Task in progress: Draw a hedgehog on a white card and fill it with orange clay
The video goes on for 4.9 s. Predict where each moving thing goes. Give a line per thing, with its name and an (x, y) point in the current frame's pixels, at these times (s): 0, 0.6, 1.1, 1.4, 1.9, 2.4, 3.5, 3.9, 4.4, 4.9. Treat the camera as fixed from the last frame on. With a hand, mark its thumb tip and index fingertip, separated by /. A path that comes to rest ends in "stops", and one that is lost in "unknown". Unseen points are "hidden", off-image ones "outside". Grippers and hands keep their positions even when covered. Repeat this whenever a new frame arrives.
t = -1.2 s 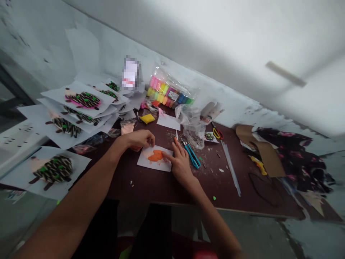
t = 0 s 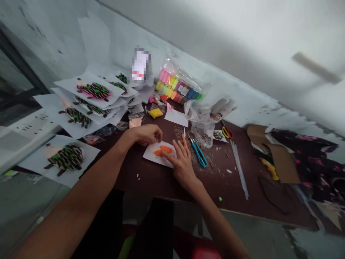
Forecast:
white card with orange clay hedgehog: (161, 153) (158, 153) (160, 153) (160, 153) (161, 153) (160, 142) stops
left hand: (152, 140)/(159, 143) (152, 140)/(159, 142) (152, 141)/(159, 143) (152, 140)/(159, 143) (152, 139)/(159, 138) (166, 121)/(164, 123) (166, 121)/(168, 117) (171, 128)/(170, 123) stops
right hand: (174, 160)/(161, 152) (166, 159)/(154, 153) (173, 163)/(161, 155) (175, 162)/(163, 153) (176, 148)/(175, 147) (173, 136)/(171, 136) (169, 130)/(167, 122) (167, 133)/(164, 125) (168, 131)/(165, 124) (169, 132)/(165, 130)

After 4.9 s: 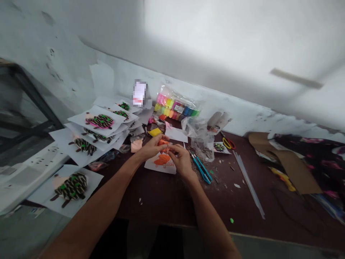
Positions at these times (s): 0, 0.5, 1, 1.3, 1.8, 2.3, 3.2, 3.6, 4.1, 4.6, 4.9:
small packet of orange clay: (163, 142) (163, 144) (154, 142) hidden hidden hidden hidden hidden hidden hidden hidden
small piece of orange clay: hidden (169, 150) (172, 152) (172, 160) (168, 159) (167, 158) (167, 158) stops
left hand: (169, 146)/(169, 141) (170, 149)/(170, 144) (157, 136)/(158, 136) (158, 141)/(159, 142) (155, 149)/(158, 149) stops
right hand: (168, 151)/(164, 149) (169, 151)/(167, 152) (175, 153)/(172, 153) (176, 161)/(169, 161) (169, 159)/(167, 158) (172, 162)/(164, 159) (172, 167)/(164, 165) (171, 167)/(161, 164) (173, 165)/(167, 161) (173, 166)/(166, 162) (177, 163)/(168, 159)

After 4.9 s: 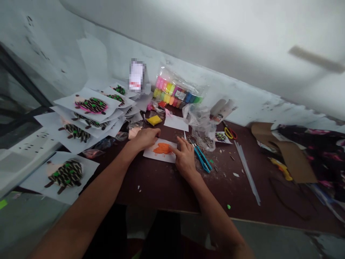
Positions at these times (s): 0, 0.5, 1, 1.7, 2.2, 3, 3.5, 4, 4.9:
small packet of orange clay: hidden hidden (157, 140) (163, 142) (165, 144) (165, 142) (164, 134) (149, 138) hidden
left hand: (155, 137)/(158, 138) (155, 137)/(158, 137) (167, 125)/(166, 134) (170, 130)/(169, 136) (165, 128)/(166, 131) (173, 132)/(170, 135) (171, 140)/(171, 134) (160, 121)/(159, 127) (155, 137)/(157, 137)
right hand: (177, 152)/(168, 147) (175, 151)/(168, 146) (169, 150)/(165, 147) (167, 145)/(164, 142) (160, 142)/(159, 140) (165, 142)/(164, 142) (171, 141)/(168, 141) (175, 148)/(171, 148) (180, 156)/(170, 152)

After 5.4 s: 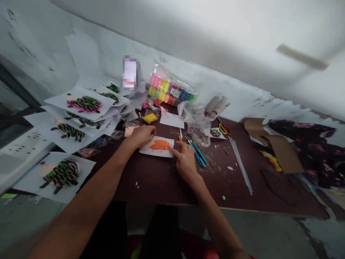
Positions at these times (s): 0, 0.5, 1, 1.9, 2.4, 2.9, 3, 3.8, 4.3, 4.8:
right hand: (176, 154)/(167, 148) (162, 156)/(162, 149) (164, 153)/(160, 148) (165, 155)/(161, 151) (167, 156)/(163, 150) (169, 153)/(166, 146) (167, 154)/(164, 147) (175, 145)/(170, 141) (165, 152)/(163, 146) (174, 144)/(168, 144)

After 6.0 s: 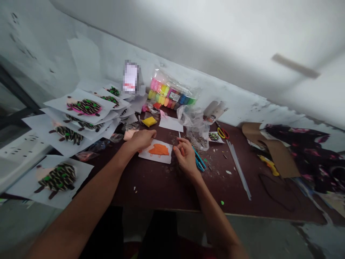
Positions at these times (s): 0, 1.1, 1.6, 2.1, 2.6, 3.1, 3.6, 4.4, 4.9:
right hand: (176, 146)/(175, 151) (166, 145)/(164, 147) (168, 145)/(162, 143) (173, 149)/(168, 152) (170, 145)/(167, 145) (169, 146)/(168, 146) (167, 147)/(163, 145) (169, 146)/(165, 143) (172, 150)/(164, 148)

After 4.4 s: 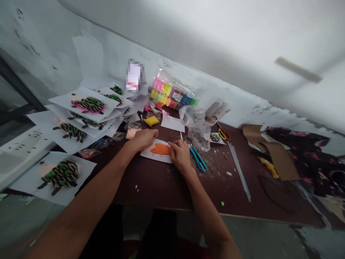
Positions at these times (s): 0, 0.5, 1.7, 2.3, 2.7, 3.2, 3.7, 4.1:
left hand: (153, 137)/(155, 138) (153, 137)/(155, 138) (161, 151)/(162, 139) (163, 156)/(164, 145) stops
right hand: (171, 146)/(166, 143) (173, 150)/(166, 148) (176, 153)/(168, 149) (174, 154)/(166, 149) (174, 154)/(165, 147) (176, 154)/(167, 149) (175, 159)/(167, 154) (177, 159)/(168, 153)

